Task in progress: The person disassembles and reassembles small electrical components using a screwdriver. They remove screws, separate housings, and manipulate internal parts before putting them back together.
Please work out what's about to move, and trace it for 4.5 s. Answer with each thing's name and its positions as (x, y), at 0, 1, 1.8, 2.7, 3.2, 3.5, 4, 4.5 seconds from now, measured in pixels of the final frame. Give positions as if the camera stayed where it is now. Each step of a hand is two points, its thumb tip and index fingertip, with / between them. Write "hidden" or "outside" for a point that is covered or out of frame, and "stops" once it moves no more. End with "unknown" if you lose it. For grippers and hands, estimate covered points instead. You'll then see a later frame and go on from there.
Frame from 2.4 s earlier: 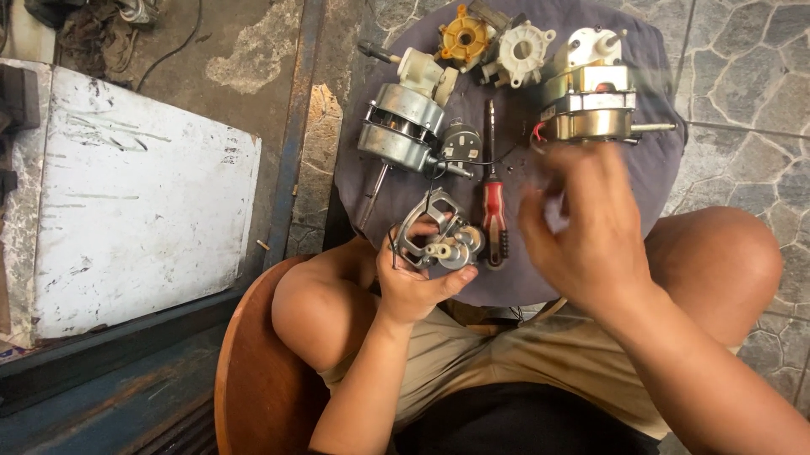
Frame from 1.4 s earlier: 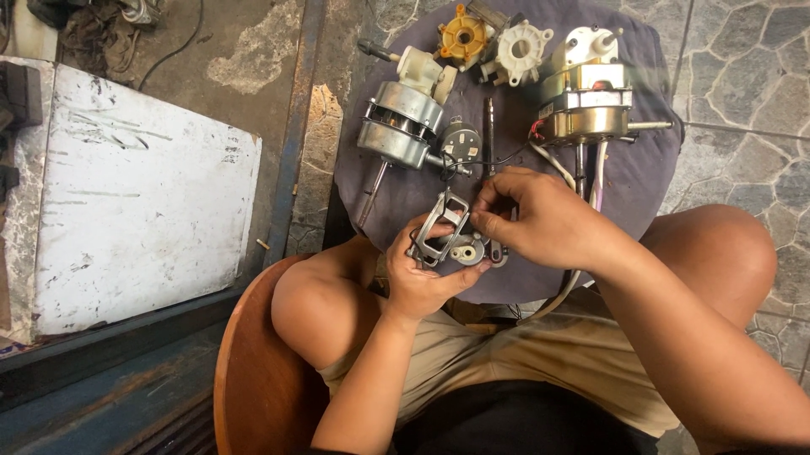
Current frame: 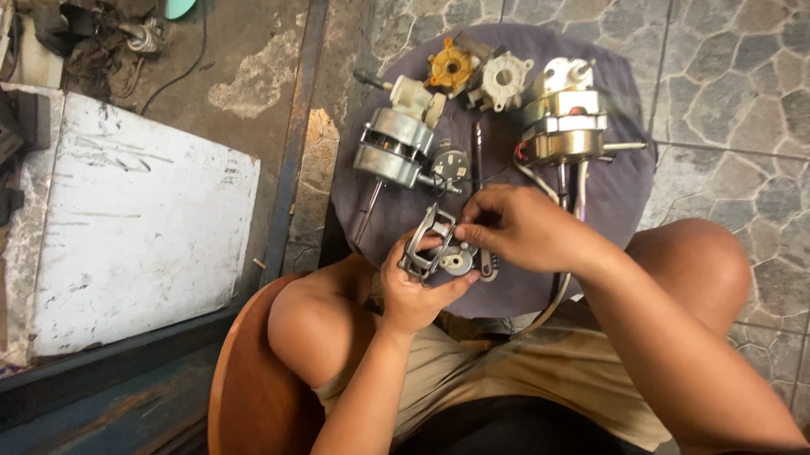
left hand: (468, 277)/(434, 248) (467, 280)/(431, 246) (478, 270)/(443, 247) stops

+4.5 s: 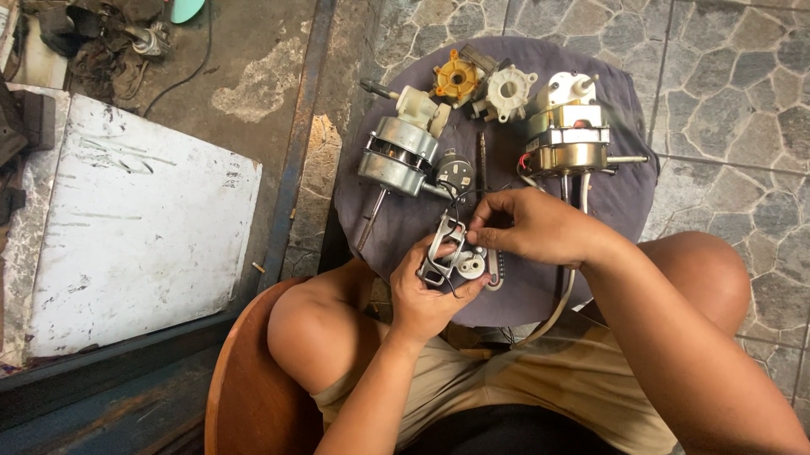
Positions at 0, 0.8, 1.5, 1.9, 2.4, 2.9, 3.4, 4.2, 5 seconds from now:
metal bracket with small motor: (452, 253) (451, 252) (435, 245) (435, 245) (431, 240) (424, 237) (422, 233) (411, 227) (418, 226)
red-handled screwdriver: (482, 179) (482, 179) (504, 179) (517, 197) (518, 195) (517, 195) (519, 204) (585, 257) (508, 269)
left hand: (483, 273)/(450, 251) (482, 272)/(448, 251) (471, 273)/(431, 246) (472, 271)/(430, 243) (468, 269)/(427, 242) (467, 262)/(422, 232) (454, 258)/(410, 224) (413, 245)/(403, 225) (416, 244)/(405, 226)
right hand: (468, 235)/(471, 235) (487, 237)/(491, 225) (499, 241)/(500, 231) (490, 244)/(488, 241) (488, 240)/(491, 246) (493, 239)/(492, 243) (519, 235)/(535, 218) (607, 285)/(590, 238) (535, 287)/(533, 269)

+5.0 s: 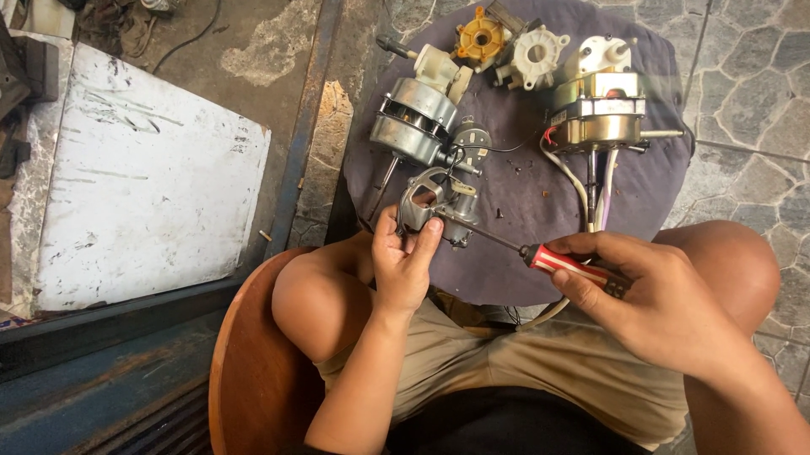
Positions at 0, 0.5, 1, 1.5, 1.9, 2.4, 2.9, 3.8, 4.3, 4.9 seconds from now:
red-handled screwdriver: (538, 257) (538, 257) (539, 259) (543, 251) (535, 244) (537, 242) (555, 248) (612, 254) (611, 256) (594, 291)
left hand: (434, 224)/(422, 204) (437, 226)/(425, 202) (442, 225)/(427, 210) (446, 230)/(438, 213) (455, 234)/(442, 220) (455, 234)/(435, 220) (455, 231)/(440, 215) (458, 227)/(442, 212) (458, 227)/(443, 211) (449, 224)/(434, 206)
right hand: (562, 276)/(559, 257) (560, 273)/(550, 262) (541, 292)/(555, 241) (544, 272)/(555, 243) (549, 263)/(546, 240) (542, 254)/(541, 241) (548, 254)/(546, 251) (511, 236)/(513, 228) (497, 235)/(496, 223) (533, 197)/(532, 189)

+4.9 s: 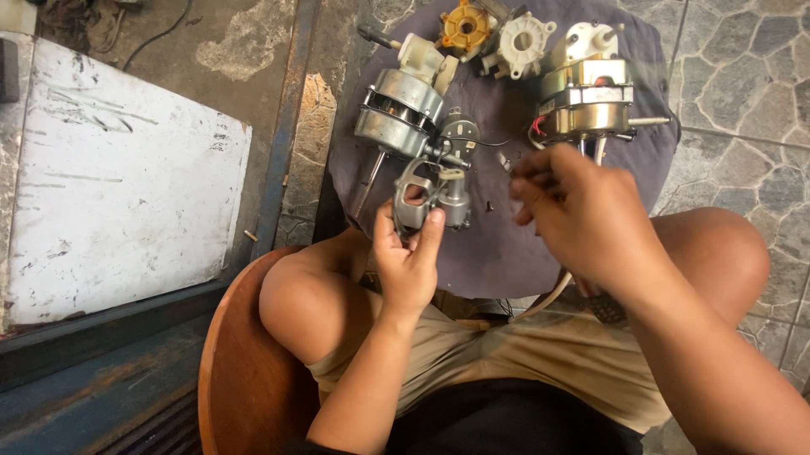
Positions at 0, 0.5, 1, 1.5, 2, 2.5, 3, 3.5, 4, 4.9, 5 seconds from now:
metal bracket with small motor: (430, 198) (438, 200) (439, 198) (444, 190) stops
red-handled screwdriver: (585, 281) (518, 257) (501, 137) stops
left hand: (437, 218)/(421, 201) (442, 220)/(426, 205) (443, 220)/(425, 203) (465, 222)/(447, 206) (450, 217)/(443, 201) (452, 219)/(445, 206) (448, 220)/(442, 208) (453, 218)/(446, 200) stops
right hand: (522, 188)/(520, 180) (504, 178)/(490, 157) (510, 199)/(497, 192) (467, 201)/(466, 195) stops

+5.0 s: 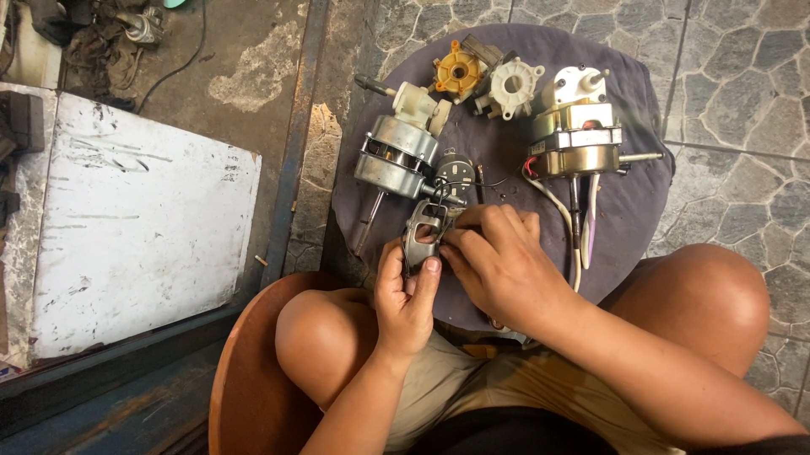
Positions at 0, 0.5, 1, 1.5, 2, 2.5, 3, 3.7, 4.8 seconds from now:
left hand: (435, 260)/(434, 244) (435, 261)/(432, 244) (435, 260)/(432, 244) (435, 260)/(432, 244) (436, 260)/(432, 244) (434, 259)/(430, 243) (436, 258)/(430, 241) (435, 257)/(428, 245) (414, 251)/(414, 244)
right hand: (446, 248)/(451, 244) (450, 247)/(451, 244) (449, 247)/(451, 240) (450, 247)/(453, 242) (452, 247)/(451, 241) (449, 246)/(450, 241) (448, 255)/(450, 244) (448, 257)/(459, 253) (507, 254)/(513, 242)

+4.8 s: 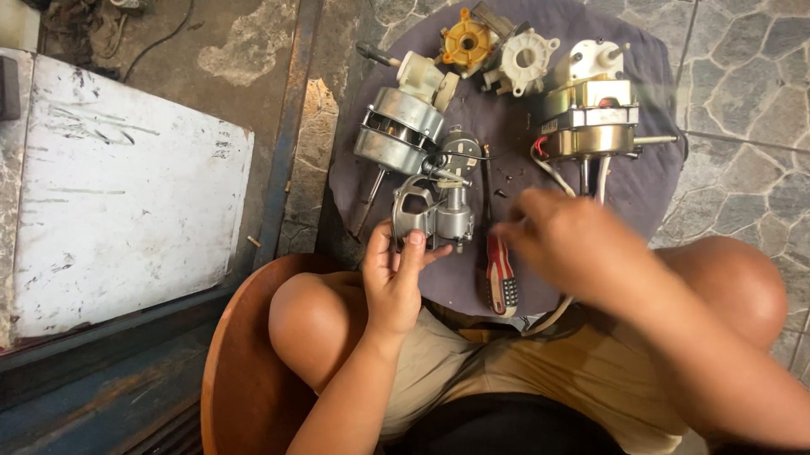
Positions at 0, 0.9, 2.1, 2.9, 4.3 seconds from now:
red-handled screwdriver: (495, 243) (542, 259) (536, 254) (540, 254) (532, 252)
right hand: (512, 239)/(519, 227) (555, 278)/(532, 250) (545, 268)/(538, 248) (547, 267)/(541, 249) (536, 275)/(546, 251)

